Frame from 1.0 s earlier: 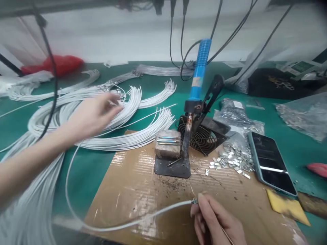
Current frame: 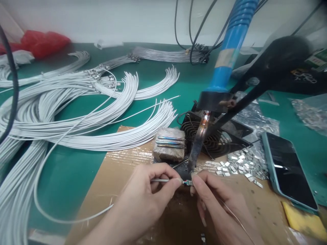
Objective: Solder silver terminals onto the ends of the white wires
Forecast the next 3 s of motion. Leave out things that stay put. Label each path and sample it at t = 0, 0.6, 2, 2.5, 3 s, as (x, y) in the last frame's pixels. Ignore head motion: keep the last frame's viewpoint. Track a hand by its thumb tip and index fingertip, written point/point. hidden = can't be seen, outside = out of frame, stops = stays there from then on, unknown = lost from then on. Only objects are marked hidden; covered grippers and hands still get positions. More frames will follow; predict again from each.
small silver terminal: (189, 182) (189, 177) (187, 176) (190, 174) (190, 174)
thin solder wire: (237, 219) (231, 210) (227, 207) (226, 210) (225, 209)
left hand: (185, 180)/(181, 191) (185, 172)/(181, 182) (183, 171)/(181, 180) (183, 169)/(182, 177) (183, 170)/(182, 177)
right hand: (190, 175)/(194, 200) (191, 173)/(189, 186) (189, 169)/(186, 189) (193, 169)/(191, 188) (192, 171)/(192, 191)

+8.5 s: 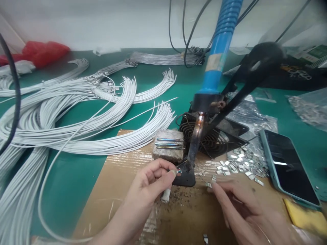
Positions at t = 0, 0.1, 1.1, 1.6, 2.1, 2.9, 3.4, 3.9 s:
white wire: (40, 194) (40, 195) (45, 204) stops
small silver terminal: (209, 184) (210, 191) (216, 198) stops
thin solder wire: (263, 233) (266, 240) outside outside outside outside outside outside
left hand: (178, 168)/(177, 175) (181, 172)/(179, 179) (200, 204)/(188, 211) (200, 205)/(190, 213) (200, 208)/(191, 214) (199, 210)/(192, 215) (198, 214)/(191, 219) (197, 213)/(191, 218)
right hand: (217, 185)/(213, 197) (216, 189)/(216, 201) (197, 211)/(195, 206) (206, 216)/(204, 219) unknown

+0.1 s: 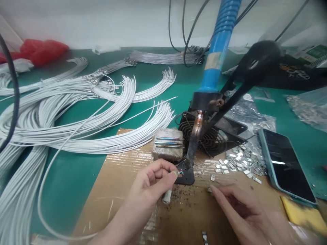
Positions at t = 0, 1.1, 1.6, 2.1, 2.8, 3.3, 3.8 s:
white wire: (40, 193) (45, 202) stops
small silver terminal: (209, 189) (215, 196) stops
thin solder wire: (263, 236) outside outside outside outside outside outside
left hand: (180, 171)/(178, 177) (198, 201)/(187, 209) (199, 203)/(189, 211) (199, 205)/(190, 212) (198, 207)/(191, 213) (196, 212)/(190, 217) (196, 211)/(190, 216)
right hand: (215, 187)/(215, 199) (196, 209)/(194, 203) (205, 213)/(203, 216) unknown

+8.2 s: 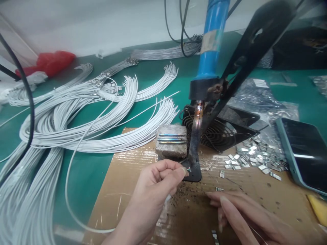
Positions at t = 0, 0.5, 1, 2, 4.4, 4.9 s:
white wire: (66, 185) (54, 189) (59, 190) (62, 190) (72, 158) (53, 184)
small silver terminal: (215, 237) (215, 237) (215, 235) (208, 202) (188, 180) (178, 182)
thin solder wire: hidden hidden outside (265, 237) outside outside
yellow sponge: (319, 210) (319, 210) (319, 210) (319, 210) hidden (242, 189)
left hand: (188, 165)/(185, 175) (179, 172)/(176, 182) (178, 179)/(177, 188) (195, 197)/(186, 206) (178, 177)/(172, 189) (169, 177)/(165, 189)

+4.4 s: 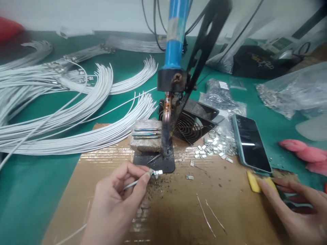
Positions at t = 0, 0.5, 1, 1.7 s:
white wire: (3, 165) outside outside outside
small silver terminal: (159, 173) (150, 176) (140, 176) (139, 174)
thin solder wire: (216, 216) (216, 216) (220, 200) (216, 207)
yellow sponge: hidden (206, 174) (165, 171) (161, 171)
left hand: (152, 172)/(146, 184) (143, 172)/(140, 185) (143, 174)/(134, 185) (137, 172)/(131, 184)

